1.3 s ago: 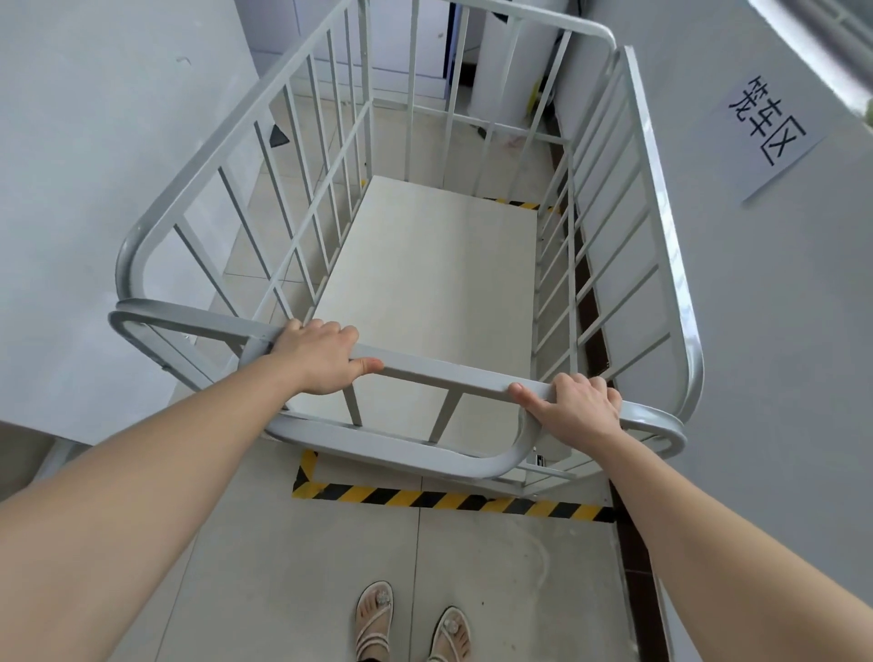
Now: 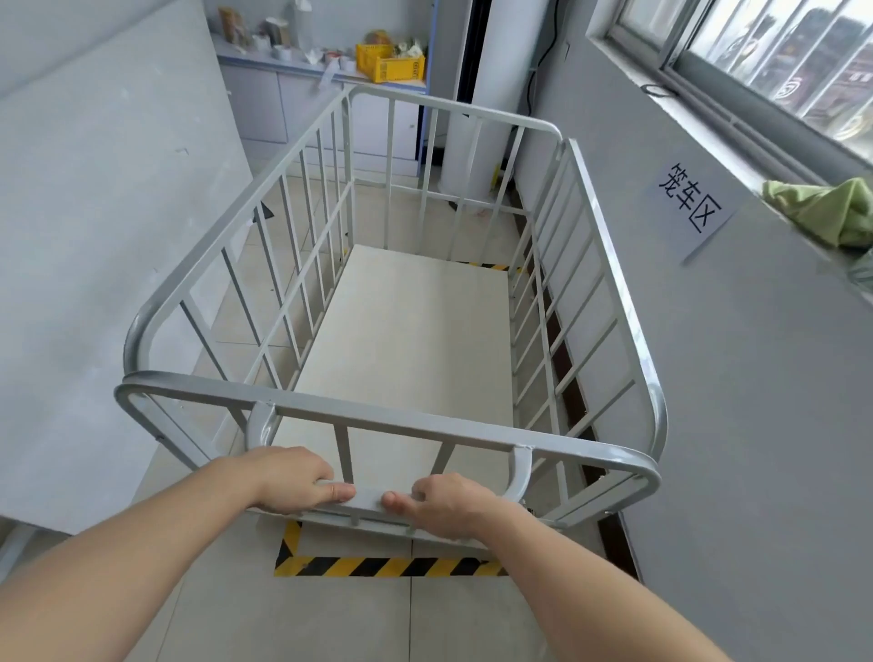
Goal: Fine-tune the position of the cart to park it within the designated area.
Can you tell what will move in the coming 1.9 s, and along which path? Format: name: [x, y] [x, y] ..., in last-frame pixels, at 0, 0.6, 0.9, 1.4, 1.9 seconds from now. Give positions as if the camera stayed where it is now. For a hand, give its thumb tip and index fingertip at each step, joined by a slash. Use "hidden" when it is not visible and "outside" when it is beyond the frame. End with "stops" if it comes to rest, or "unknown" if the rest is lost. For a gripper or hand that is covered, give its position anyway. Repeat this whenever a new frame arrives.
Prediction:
white metal cage cart: [406, 334] [474, 326] [514, 333] [549, 336] [557, 349]
left hand: [357, 487]/[312, 501] [462, 482]/[416, 500] [526, 484]/[479, 505] [574, 497]/[524, 515] [586, 515]/[517, 519]
right hand: [381, 493]/[417, 514] [478, 488]/[507, 509] [543, 484]/[560, 502] [586, 495]/[588, 504] [585, 503]/[594, 514]

